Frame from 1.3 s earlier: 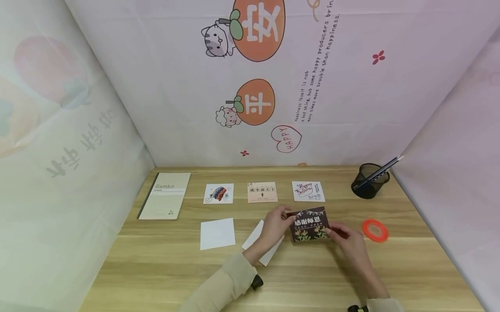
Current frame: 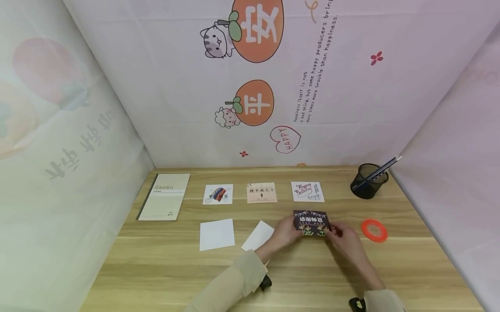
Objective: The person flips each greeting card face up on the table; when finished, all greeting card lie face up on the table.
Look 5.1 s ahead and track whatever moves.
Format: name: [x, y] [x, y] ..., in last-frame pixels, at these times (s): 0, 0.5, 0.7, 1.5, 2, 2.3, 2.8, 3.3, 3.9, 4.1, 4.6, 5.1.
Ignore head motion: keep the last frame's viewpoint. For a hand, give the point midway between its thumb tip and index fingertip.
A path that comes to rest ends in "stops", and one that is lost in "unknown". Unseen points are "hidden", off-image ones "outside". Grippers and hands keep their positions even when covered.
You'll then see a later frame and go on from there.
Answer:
white birthday card with red block characters: [262, 242] [262, 242] [262, 242] [264, 242] [264, 242] [264, 242] [264, 242] [266, 245] [267, 241] [269, 233] [267, 228] [266, 227]
left hand: [306, 228] [306, 229] [304, 230] [278, 231] [270, 250] [264, 251] [264, 250] [267, 253] [266, 254] [262, 246] [255, 232] [255, 227]
right hand: [332, 227] [330, 228] [330, 228] [301, 223] [285, 233] [280, 235] [278, 236] [280, 237] [288, 233] stops

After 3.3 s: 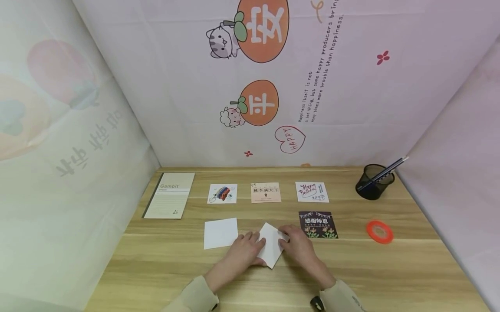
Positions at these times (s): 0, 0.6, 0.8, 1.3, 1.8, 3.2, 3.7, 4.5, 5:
white birthday card with red block characters: [270, 244] [271, 241] [273, 233] [271, 228] [270, 227] [268, 218] stops
left hand: [271, 253] [270, 253] [266, 246] [259, 231] [259, 227] [257, 222] [260, 225] [263, 229] [245, 228]
right hand: [284, 237] [292, 233] [294, 230] [292, 230] [291, 231] [289, 220] [287, 222] [282, 229] [276, 226]

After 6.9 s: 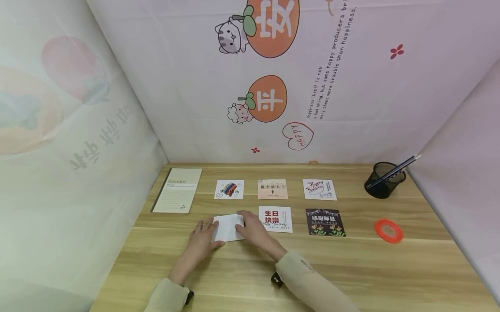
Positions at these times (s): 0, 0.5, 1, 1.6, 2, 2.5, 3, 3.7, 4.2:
white card with red Chinese calligraphy: [228, 228] [228, 228] [227, 226] [227, 223] [226, 222] [225, 219] [225, 214] [227, 212] [226, 210]
left hand: [226, 233] [227, 234] [227, 233] [218, 227] [216, 223] [214, 217] [213, 216] [220, 220] [219, 217]
right hand: [241, 219] [246, 221] [247, 226] [244, 220] [246, 221] [245, 221] [244, 217] [247, 210] [244, 212]

